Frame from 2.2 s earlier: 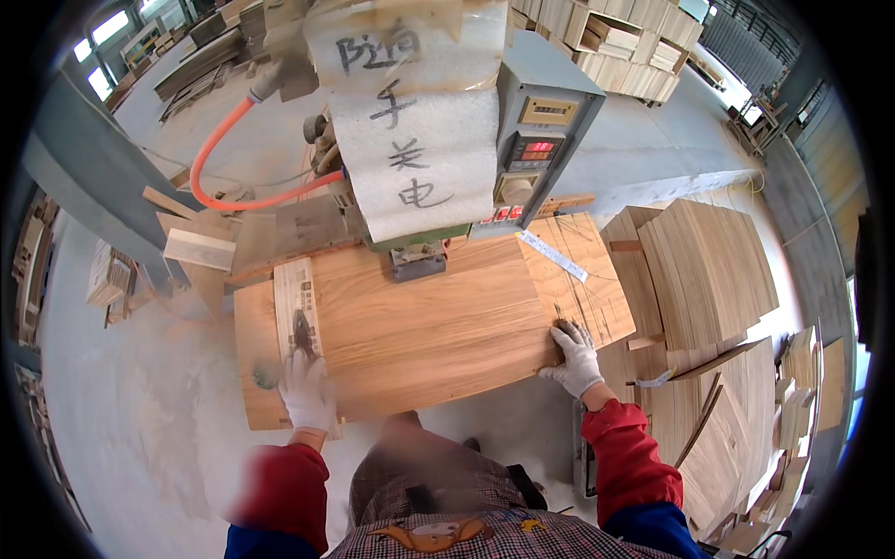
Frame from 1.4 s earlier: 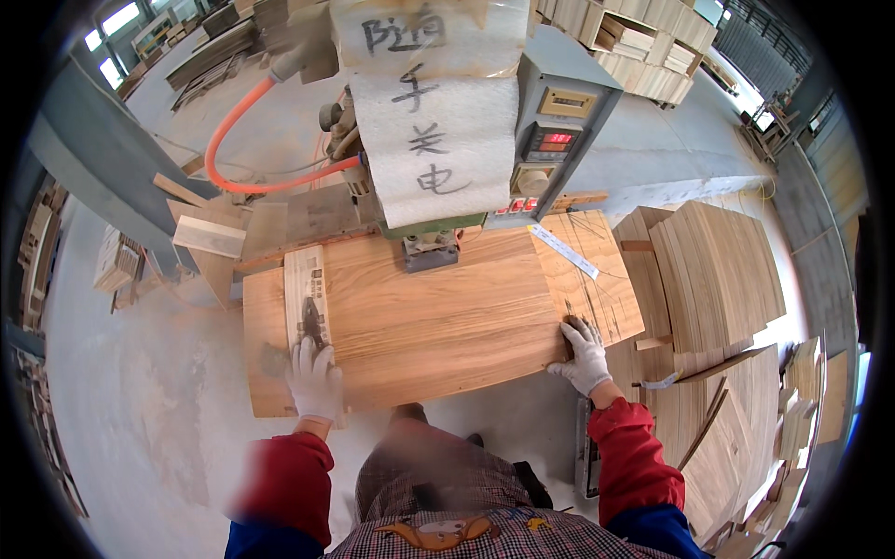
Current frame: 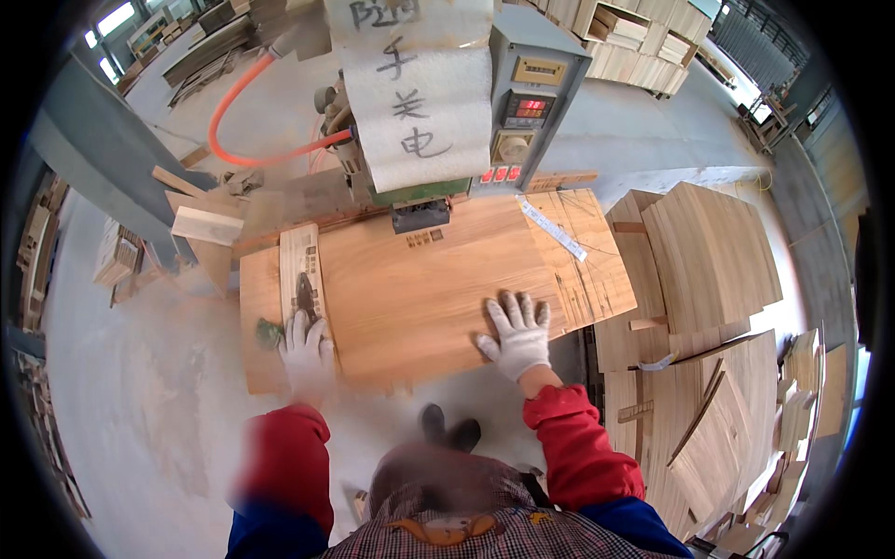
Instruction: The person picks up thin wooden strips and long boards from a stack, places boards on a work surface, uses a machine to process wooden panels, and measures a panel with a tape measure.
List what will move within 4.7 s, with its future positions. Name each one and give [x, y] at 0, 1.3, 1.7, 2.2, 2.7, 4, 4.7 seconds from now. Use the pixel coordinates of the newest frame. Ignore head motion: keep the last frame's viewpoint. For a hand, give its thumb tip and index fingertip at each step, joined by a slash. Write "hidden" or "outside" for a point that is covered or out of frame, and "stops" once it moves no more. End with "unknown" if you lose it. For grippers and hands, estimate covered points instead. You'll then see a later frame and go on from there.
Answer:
wooden panel with stamped logo: [436, 293] [547, 305] stops
green tape measure: [268, 333] [300, 305] [646, 374] [647, 360] [629, 333] [610, 249] [608, 247]
left hand: [325, 342]/[321, 323] [307, 321]/[295, 284] [620, 397]/[629, 354] [638, 376]/[623, 363] [605, 362]/[603, 339] [430, 296]/[426, 299] [430, 297]/[429, 300]
right hand: [481, 336]/[495, 298] [623, 351]/[614, 362] [651, 381]/[626, 346] [628, 394]/[645, 332] [615, 354]/[606, 313] [598, 262]/[608, 262] [597, 261]/[607, 260]

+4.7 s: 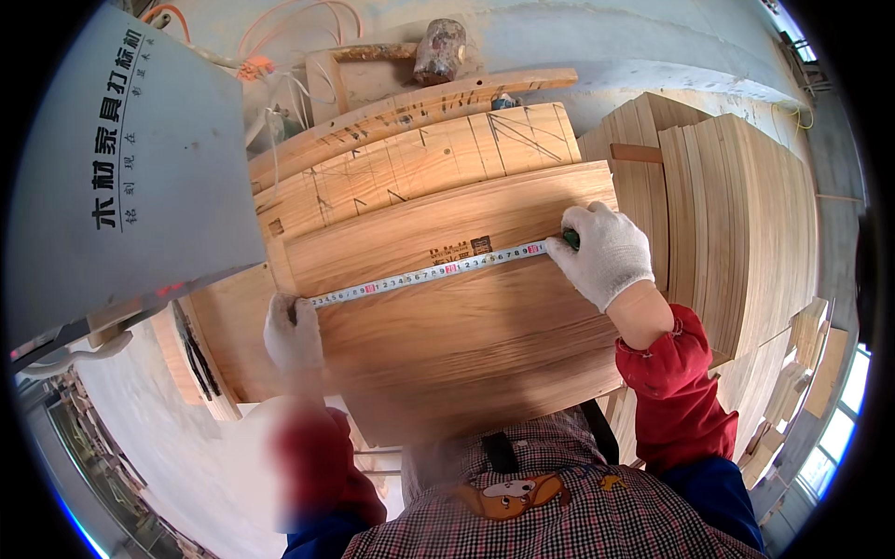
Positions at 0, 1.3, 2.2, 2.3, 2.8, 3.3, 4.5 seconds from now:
wooden panel with stamped logo: [457, 305] [457, 305] [457, 305] [457, 305] [457, 305] [457, 305] [519, 306]
green tape measure: [571, 239] [572, 237] [573, 238] [573, 238] [573, 238] [538, 205] [641, 363]
left hand: [299, 302]/[301, 304] [297, 302]/[300, 309] [294, 305]/[298, 310] [294, 305]/[298, 310] [297, 304]/[300, 309] [306, 411]/[305, 408] [389, 376]/[413, 359]
right hand: [556, 243]/[576, 239] [562, 238]/[576, 237] [562, 238]/[578, 240] [562, 237]/[579, 239] [562, 239]/[579, 241] [530, 214]/[536, 204] [642, 331]/[633, 344]

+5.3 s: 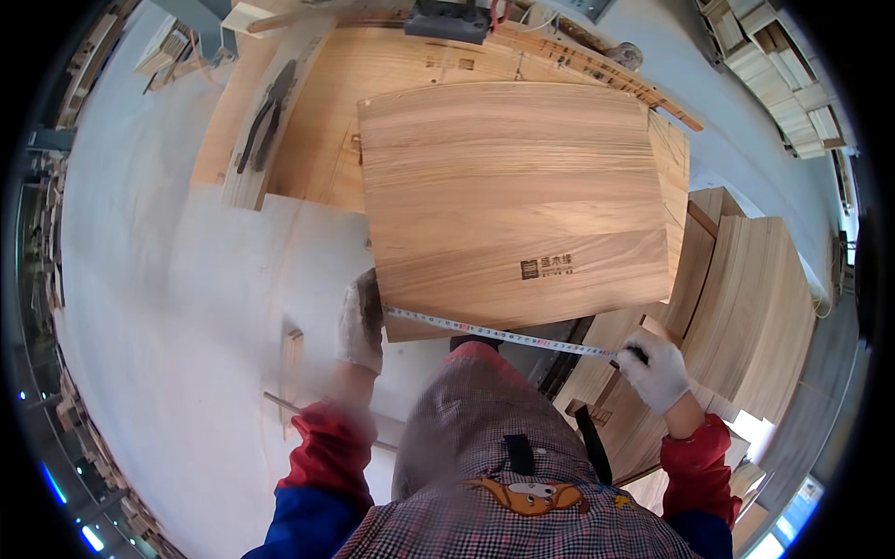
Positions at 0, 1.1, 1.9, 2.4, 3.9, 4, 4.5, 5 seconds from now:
wooden panel with stamped logo: [515, 203] [521, 196] [521, 196] [521, 196] [656, 428] [662, 448] outside [611, 554]
green tape measure: [633, 356] [611, 263] [612, 262] [543, 344] [295, 48] [295, 48] hidden hidden
left hand: [353, 282]/[376, 269] [360, 296]/[359, 282] [358, 297]/[360, 282] [504, 369]/[479, 287] [515, 239]/[552, 192] [540, 261]/[585, 214] [500, 515]/[510, 511] [641, 525]/[637, 512]
right hand: [623, 354]/[626, 352] [601, 266]/[615, 270] [598, 265]/[614, 271] [546, 311]/[520, 304] [596, 536]/[608, 511] [588, 552]/[600, 530] outside outside

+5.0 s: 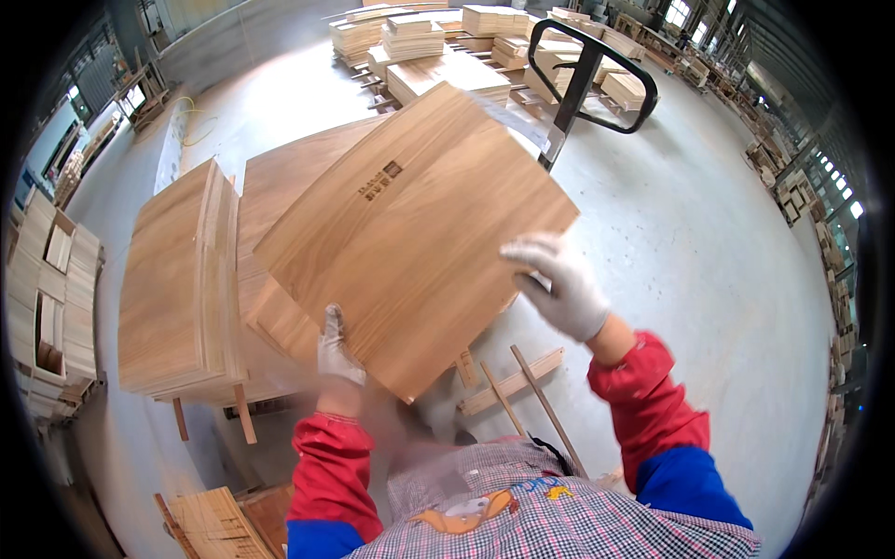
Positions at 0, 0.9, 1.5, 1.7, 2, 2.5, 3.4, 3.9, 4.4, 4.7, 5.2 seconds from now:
wooden panel with stamped logo: [413, 238] [376, 291] [368, 292] [363, 293] [365, 286] [365, 293] [345, 287] stops
wooden panel with streaked grain: [165, 279] [165, 279] [165, 279] [165, 279] [165, 279] [165, 279] [165, 279] [172, 287] [179, 324] [186, 355] [141, 350]
left hand: [331, 310]/[340, 301] [312, 354]/[316, 358] [304, 354]/[307, 363] [299, 355]/[298, 361] [304, 349]/[303, 354] [310, 366]/[305, 376] [249, 448]/[253, 448] [150, 384]/[144, 381] [153, 405]/[147, 404] [197, 434]/[214, 431] [175, 440]/[179, 433]
right hand: [519, 281]/[507, 257] [460, 340]/[460, 339] [442, 341]/[443, 348] [435, 322]/[438, 335] [440, 301]/[441, 309] [442, 320]/[449, 330] [358, 359]/[359, 368] [226, 352]/[231, 346] [230, 363]/[239, 367] [249, 434]/[254, 433] [197, 372]/[198, 362]

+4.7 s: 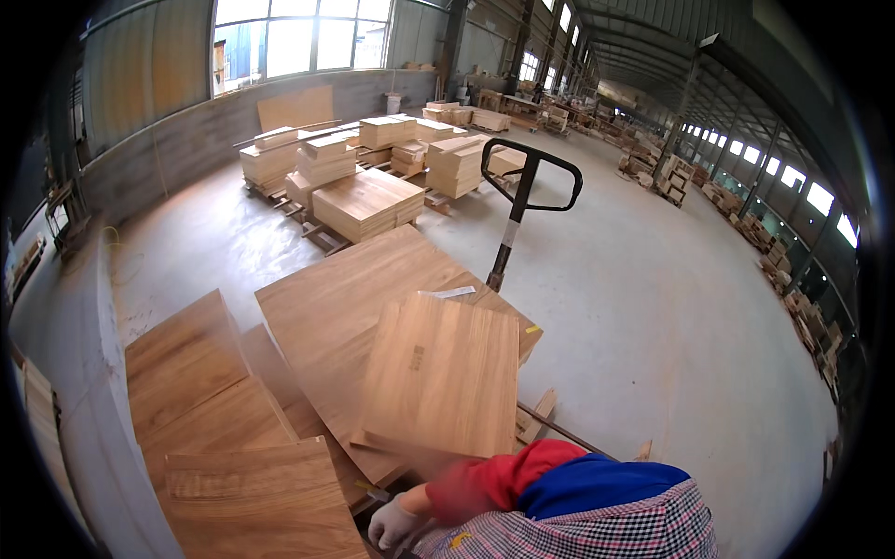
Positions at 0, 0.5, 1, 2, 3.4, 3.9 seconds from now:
wooden panel with streaked grain: [259, 506] [231, 509] [396, 514] outside outside outside
right hand: [386, 549]/[385, 549] [362, 493]/[336, 490] [448, 475]/[424, 479] outside outside outside

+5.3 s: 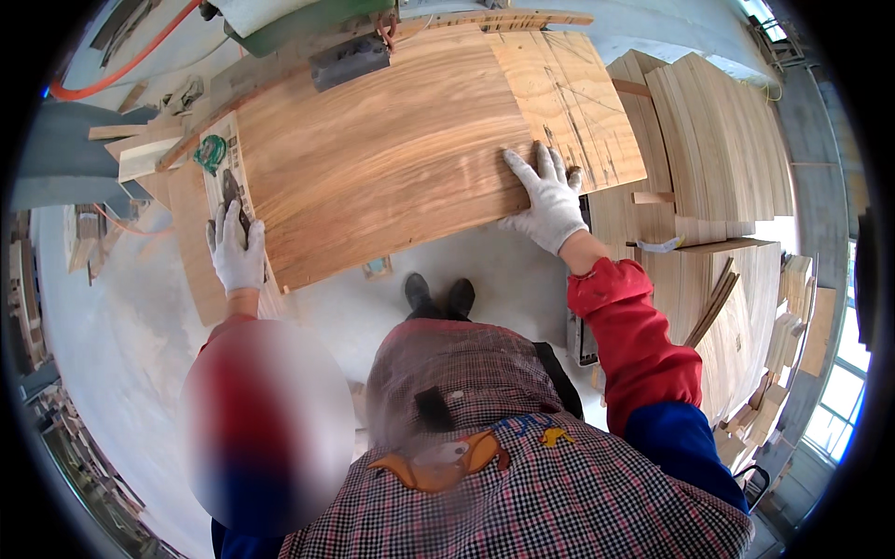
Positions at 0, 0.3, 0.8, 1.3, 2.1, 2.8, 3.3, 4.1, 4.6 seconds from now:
wooden panel with streaked grain: [385, 157] [387, 156] [386, 158] [385, 160] [387, 162] [386, 157] [384, 155] [394, 152] [452, 190]
left hand: [254, 224]/[235, 202] [255, 225]/[237, 202] [254, 225]/[234, 204] [259, 231]/[239, 208] [258, 230]/[238, 208] [262, 225]/[240, 205] [261, 226]/[240, 205] [259, 220]/[238, 200] [246, 205]/[228, 190]

